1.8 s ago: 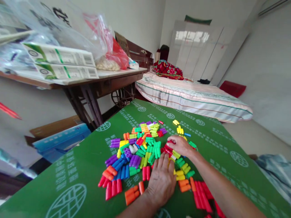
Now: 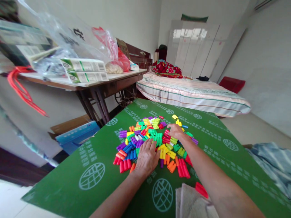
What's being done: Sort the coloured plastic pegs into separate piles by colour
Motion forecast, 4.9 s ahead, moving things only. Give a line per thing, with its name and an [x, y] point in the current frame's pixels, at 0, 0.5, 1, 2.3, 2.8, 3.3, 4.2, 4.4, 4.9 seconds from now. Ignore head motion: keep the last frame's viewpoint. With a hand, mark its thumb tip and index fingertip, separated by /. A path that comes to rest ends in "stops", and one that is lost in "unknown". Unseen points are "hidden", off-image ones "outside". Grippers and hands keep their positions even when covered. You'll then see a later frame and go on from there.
red single peg: hidden hidden hidden hidden hidden [181, 164] [174, 166] stops
red triple peg: [125, 165] [125, 165] [125, 165] [125, 165] [125, 165] [134, 170] [129, 167] [131, 169] [137, 174]
left hand: [157, 150]/[156, 143] [162, 132]/[162, 135] [168, 146]/[168, 147] [159, 138]/[157, 130] [159, 165]/[159, 158] [134, 179]/[130, 165] [135, 182]/[131, 166] [134, 185]/[134, 170] [134, 189]/[139, 175]
right hand: [169, 135]/[167, 131] [168, 140]/[166, 135] [179, 166]/[182, 162] [195, 148]/[193, 143] [204, 188]/[199, 174] [181, 167]/[178, 162] [174, 167]/[172, 160] stops

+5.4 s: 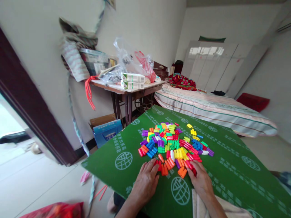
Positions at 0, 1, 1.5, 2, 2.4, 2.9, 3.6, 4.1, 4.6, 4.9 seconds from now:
white double peg: [205, 153] [205, 153] [205, 153] [205, 153] [205, 153] [205, 153] [205, 153] [202, 150] [204, 151] [198, 152]
purple double peg: hidden hidden hidden hidden hidden hidden hidden hidden [199, 145] [194, 148]
red single peg: [191, 169] [191, 167] [192, 167] [192, 167] [191, 166] [188, 162] [189, 156] [196, 168] stops
red triple peg: [158, 165] [159, 164] [160, 165] [160, 164] [160, 163] [164, 160] hidden hidden hidden [164, 155]
left hand: [155, 176]/[160, 166] [156, 174]/[160, 165] [157, 173]/[161, 164] [157, 172]/[160, 164] [158, 173]/[160, 164] [166, 176]/[168, 162] [171, 168]/[170, 156] [170, 169]/[169, 158] [172, 165]/[171, 156] [184, 152]/[180, 145]
right hand: [190, 168]/[189, 162] [190, 167]/[189, 161] [191, 167]/[190, 162] [191, 166]/[189, 162] [190, 166]/[188, 161] [189, 165]/[187, 159] [188, 156]/[186, 153] [205, 152]/[201, 147] [202, 149]/[200, 149] [198, 150]/[195, 150]

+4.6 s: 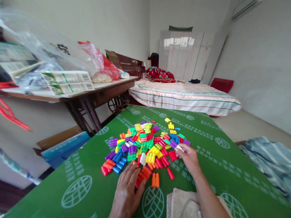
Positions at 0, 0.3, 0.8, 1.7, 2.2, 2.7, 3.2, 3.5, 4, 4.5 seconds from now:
white double peg: [180, 148] [174, 152] [171, 157] [166, 159] [167, 160] [168, 156] [169, 152] [170, 152] [183, 147] [185, 150]
purple double peg: [174, 144] [167, 150] [159, 157] [161, 158] [161, 159] [163, 155] hidden hidden hidden hidden
left hand: [143, 180]/[141, 169] [154, 161]/[152, 152] [157, 155]/[156, 154] [158, 157]/[158, 157] [159, 157]/[158, 157] [152, 153]/[151, 151] [152, 155]/[153, 152] [151, 154]/[152, 153] [148, 154]/[148, 151] [148, 154]/[148, 151]
right hand: [176, 149]/[176, 148] [171, 153]/[169, 152] [168, 158]/[166, 156] [163, 160]/[160, 159] [164, 162]/[161, 161] [166, 158]/[163, 155] [167, 152]/[166, 149] [168, 151]/[166, 149] [181, 143]/[182, 141] [188, 143]/[188, 142]

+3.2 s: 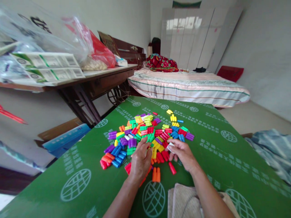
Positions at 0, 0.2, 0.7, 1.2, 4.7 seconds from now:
white double peg: [170, 146] [171, 146] [185, 141] [187, 144] [187, 144]
right hand: [169, 146]/[167, 142] [169, 145]/[167, 142] [184, 137]/[185, 135] [191, 137]/[191, 135] [192, 142]/[193, 139]

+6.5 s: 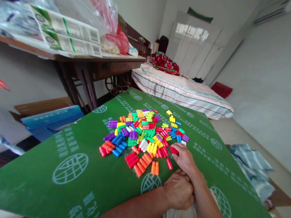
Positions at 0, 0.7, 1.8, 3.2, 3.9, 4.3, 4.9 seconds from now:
red triple peg: [174, 150] [213, 157] [225, 158] stops
red double peg: [164, 152] [164, 152] [164, 152] [216, 167] [227, 167] [229, 166] [230, 166]
left hand: [196, 197]/[195, 185] [196, 192]/[194, 188] [196, 196]/[194, 190] [196, 191]/[195, 188] [196, 191]/[196, 189] [196, 191]/[196, 188] [197, 195]/[195, 191]
right hand: [174, 153]/[169, 148] [212, 159]/[209, 156] [205, 155]/[203, 152] [218, 171]/[212, 165] [233, 172]/[226, 167] [233, 171]/[227, 167] [226, 169]/[221, 164]

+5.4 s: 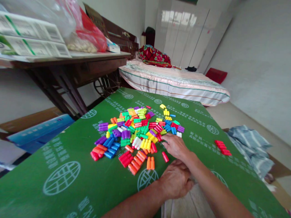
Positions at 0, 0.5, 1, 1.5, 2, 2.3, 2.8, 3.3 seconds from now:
red double peg: [159, 137] [162, 139] [208, 158] [231, 159] [230, 157] [231, 156] [230, 156] hidden
left hand: [194, 184]/[195, 176] [193, 181]/[195, 174] [192, 180]/[192, 177] [193, 180]/[191, 177] [193, 180]/[191, 177] [193, 180]/[192, 178] [193, 181]/[192, 179] [193, 180]/[191, 181]
right hand: [164, 144]/[161, 143] [166, 142]/[163, 141] [209, 159]/[206, 155] [225, 157]/[228, 157] [228, 158]/[229, 159] [227, 155]/[230, 158] [227, 156]/[230, 157] [209, 153]/[212, 153]

